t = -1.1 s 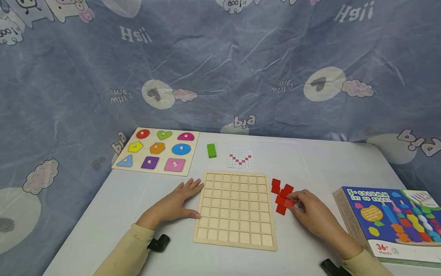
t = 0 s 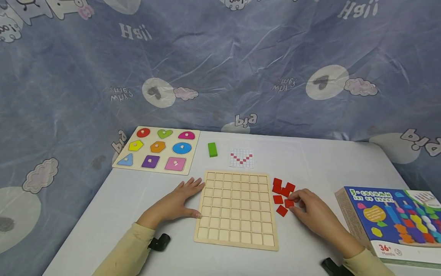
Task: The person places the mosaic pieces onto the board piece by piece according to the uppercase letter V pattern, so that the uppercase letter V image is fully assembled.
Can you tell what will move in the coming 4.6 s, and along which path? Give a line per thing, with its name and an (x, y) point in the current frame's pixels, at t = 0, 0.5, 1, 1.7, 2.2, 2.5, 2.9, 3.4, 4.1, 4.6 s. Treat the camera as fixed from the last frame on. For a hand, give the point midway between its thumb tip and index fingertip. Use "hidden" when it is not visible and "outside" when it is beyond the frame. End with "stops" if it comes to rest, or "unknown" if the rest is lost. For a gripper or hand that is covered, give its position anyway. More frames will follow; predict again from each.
red square mosaic tile: (289, 203) (290, 204) (290, 202) (276, 203) (266, 206) (259, 210) (250, 212) (241, 219) (235, 224) (235, 224)
right hand: (295, 205) (296, 205) (295, 201) (282, 202) (272, 206) (265, 209) (256, 212) (247, 219) (242, 224) (243, 226)

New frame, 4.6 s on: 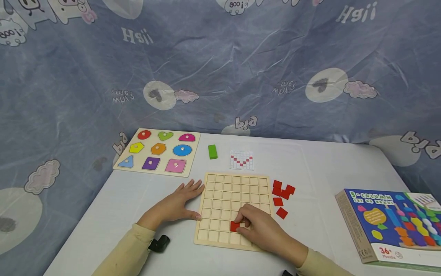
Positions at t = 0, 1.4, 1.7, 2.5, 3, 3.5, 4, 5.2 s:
right hand: (242, 228) (241, 225) (247, 222) (272, 215) (283, 210) (285, 212) (285, 213) (284, 208)

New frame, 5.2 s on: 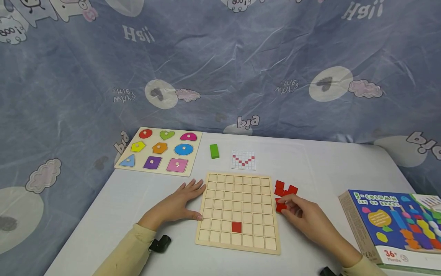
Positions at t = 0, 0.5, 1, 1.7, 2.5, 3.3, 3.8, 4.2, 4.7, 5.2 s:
red square mosaic tile: (281, 207) (276, 206) (267, 207) (254, 209) (235, 214) (227, 215) stops
right hand: (286, 209) (281, 207) (273, 207) (259, 210) (241, 214) (232, 216) (232, 216) (231, 216) (232, 215) (238, 214)

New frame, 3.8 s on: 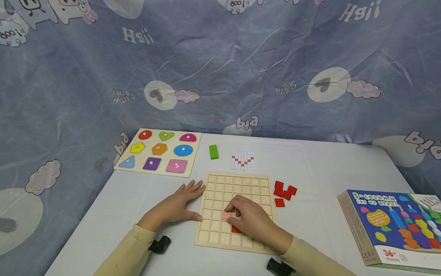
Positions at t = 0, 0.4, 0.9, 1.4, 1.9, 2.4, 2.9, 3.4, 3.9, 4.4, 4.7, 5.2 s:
right hand: (232, 217) (230, 217) (231, 216) (237, 214) (250, 211) (265, 207) (277, 203) (282, 203) (284, 203) (284, 205) (284, 205) (287, 200)

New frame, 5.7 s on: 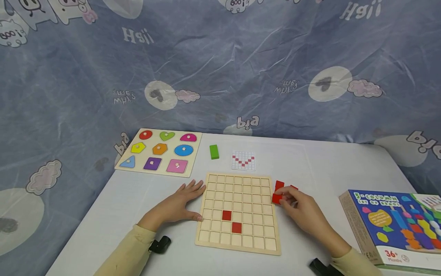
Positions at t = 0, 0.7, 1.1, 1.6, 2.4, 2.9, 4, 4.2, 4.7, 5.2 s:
red square mosaic tile: (277, 199) (264, 201) (255, 203) (242, 206) (225, 205) (221, 204) stops
right hand: (284, 199) (271, 201) (262, 203) (248, 206) (230, 205) (226, 203) (223, 206) (223, 205) (224, 204) (231, 204)

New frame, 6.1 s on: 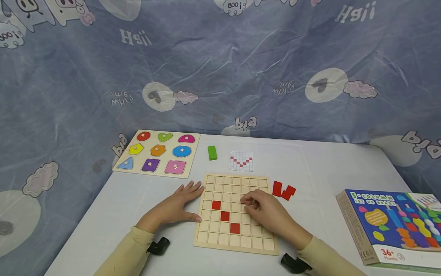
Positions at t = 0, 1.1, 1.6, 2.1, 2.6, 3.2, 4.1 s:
red square mosaic tile: (277, 192) (277, 192) (277, 194) (277, 194) (278, 195) (278, 191) (261, 193)
right hand: (248, 206) (281, 193) (283, 194) (283, 194) (283, 196) (284, 190) (268, 193)

